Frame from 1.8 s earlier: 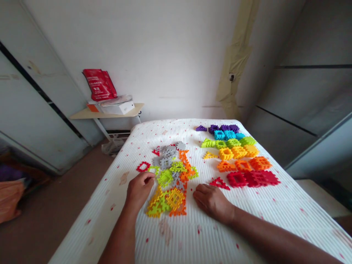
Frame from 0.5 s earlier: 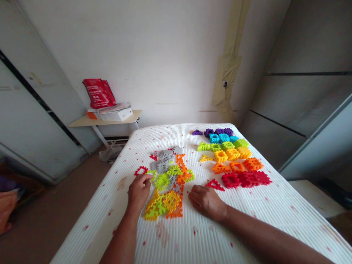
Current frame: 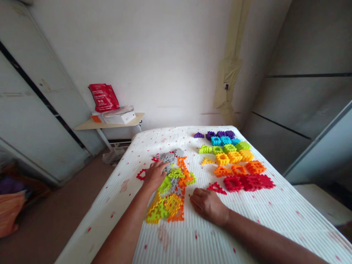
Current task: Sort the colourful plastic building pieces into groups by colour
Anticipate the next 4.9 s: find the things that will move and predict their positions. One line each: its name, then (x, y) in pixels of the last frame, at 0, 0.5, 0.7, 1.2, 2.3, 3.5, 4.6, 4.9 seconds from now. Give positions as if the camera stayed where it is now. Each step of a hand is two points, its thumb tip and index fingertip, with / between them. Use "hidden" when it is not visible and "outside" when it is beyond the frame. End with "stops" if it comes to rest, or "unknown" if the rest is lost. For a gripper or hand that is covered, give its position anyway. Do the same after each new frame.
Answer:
grey plastic building piece: (166, 168) (163, 164) (160, 160) (160, 158) stops
lime green triangle piece: (164, 186) (164, 186) (164, 186) (164, 186) (164, 186) (172, 177) (205, 146) (203, 147)
left hand: (163, 172)/(168, 164) (161, 169)/(164, 161) (158, 160)/(157, 155) (157, 160)/(156, 153) (161, 175)/(162, 174) (172, 181)/(169, 171) (169, 178)/(166, 171) (169, 178)/(167, 171)
right hand: (193, 201)/(196, 207) (193, 200)/(196, 208) (193, 201)/(196, 207) (193, 200)/(196, 207) (193, 201)/(196, 207) (179, 182)/(177, 177) (207, 150)/(204, 142) (206, 152)/(201, 142)

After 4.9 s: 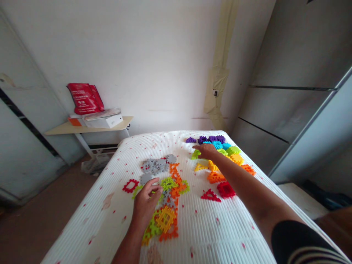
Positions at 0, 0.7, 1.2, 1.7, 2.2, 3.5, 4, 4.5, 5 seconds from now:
lime green triangle piece: (168, 183) (168, 183) (168, 183) (165, 184) (162, 186) (177, 197) (176, 190) (196, 150) (195, 153)
left hand: (161, 188)/(158, 180) (161, 189)/(159, 181) (158, 192)/(161, 183) (161, 193)/(165, 187) (158, 187)/(158, 186) (171, 197)/(172, 196) (173, 194)/(171, 194) (167, 191)/(167, 190) (166, 191)/(166, 190)
right hand: (199, 157)/(194, 147) (199, 156)/(196, 151) (196, 158)/(193, 150) (186, 200)/(187, 200) (186, 198)/(186, 200) (183, 194)/(180, 192) (179, 192)/(176, 181) (198, 151)/(194, 147) (198, 156)/(193, 148)

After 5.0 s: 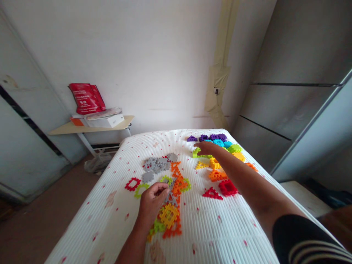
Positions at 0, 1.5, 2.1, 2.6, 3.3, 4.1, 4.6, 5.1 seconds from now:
lime green square frame piece: (166, 180) (166, 180) (166, 180) (165, 183) (164, 182) (179, 195) (188, 183) (212, 149)
left hand: (168, 189)/(168, 188) (164, 188)/(164, 187) (158, 190)/(161, 184) (162, 191)/(164, 188) (158, 183)/(157, 178) (172, 191)/(166, 177) (174, 190)/(166, 174) (167, 185)/(158, 173)
right hand: (200, 154)/(194, 147) (203, 153)/(195, 149) (198, 156)/(189, 149) (183, 202)/(184, 203) (181, 201)/(183, 204) (182, 205)/(175, 187) (193, 188)/(186, 172) (215, 152)/(212, 145)

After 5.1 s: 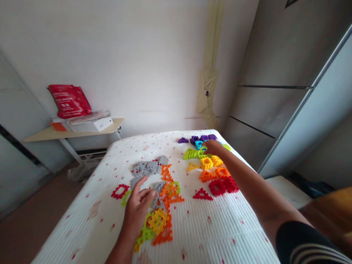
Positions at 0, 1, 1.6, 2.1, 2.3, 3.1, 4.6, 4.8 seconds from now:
lime green solid square piece: hidden (148, 198) (147, 197) (140, 188) (146, 189) (160, 191) hidden hidden
lime green square frame piece: hidden hidden hidden hidden (141, 201) (153, 205) (145, 196) (146, 196)
left hand: (155, 190)/(147, 178) (144, 193)/(148, 188) (146, 205)/(148, 193) (140, 191)/(142, 189) (143, 188)/(143, 188) (155, 191)/(156, 187) (148, 189)/(147, 186) (146, 189)/(147, 186)
right hand: (205, 153)/(202, 146) (198, 156)/(195, 151) (178, 208)/(182, 212) (177, 209)/(180, 214) (177, 209)/(180, 213) (158, 204)/(159, 183) unknown

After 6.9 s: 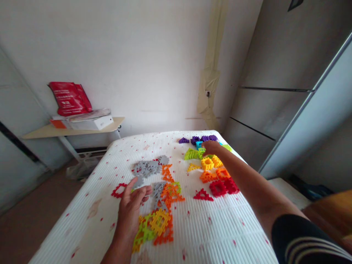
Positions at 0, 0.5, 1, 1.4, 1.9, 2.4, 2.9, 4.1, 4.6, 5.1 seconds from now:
lime green square frame piece: (129, 197) (129, 197) (129, 197) (131, 197) (131, 189) (146, 188) (159, 193) (202, 153) stops
right hand: (204, 157)/(202, 148) (203, 156)/(201, 149) (183, 203)/(185, 205) (177, 211)/(181, 216) (177, 211)/(180, 217) (177, 211)/(180, 217) (167, 201)/(163, 186) (205, 155)/(201, 148) (205, 154)/(201, 147) (186, 205)/(190, 210)

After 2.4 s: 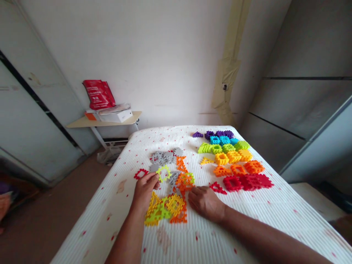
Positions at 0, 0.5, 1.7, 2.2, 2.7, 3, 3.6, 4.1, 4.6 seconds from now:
lime green square frame piece: (163, 174) (176, 179) (216, 147) stops
lime green square frame piece: hidden hidden hidden hidden hidden (162, 199) (167, 176) (172, 177) (176, 178)
left hand: (160, 175)/(159, 174) (172, 179)/(171, 182) (165, 175)/(163, 175) (165, 176)/(164, 175) (166, 201)/(170, 197) (162, 201)/(164, 201) (163, 178)/(160, 178) (170, 179)/(166, 181) (172, 180)/(171, 180)
right hand: (191, 198)/(193, 203) (182, 188)/(178, 174) (219, 150)/(216, 143) (219, 148)/(215, 142) (199, 194)/(203, 199) (197, 198)/(201, 204) (196, 197)/(199, 203) (185, 189)/(183, 179) (177, 184)/(175, 172)

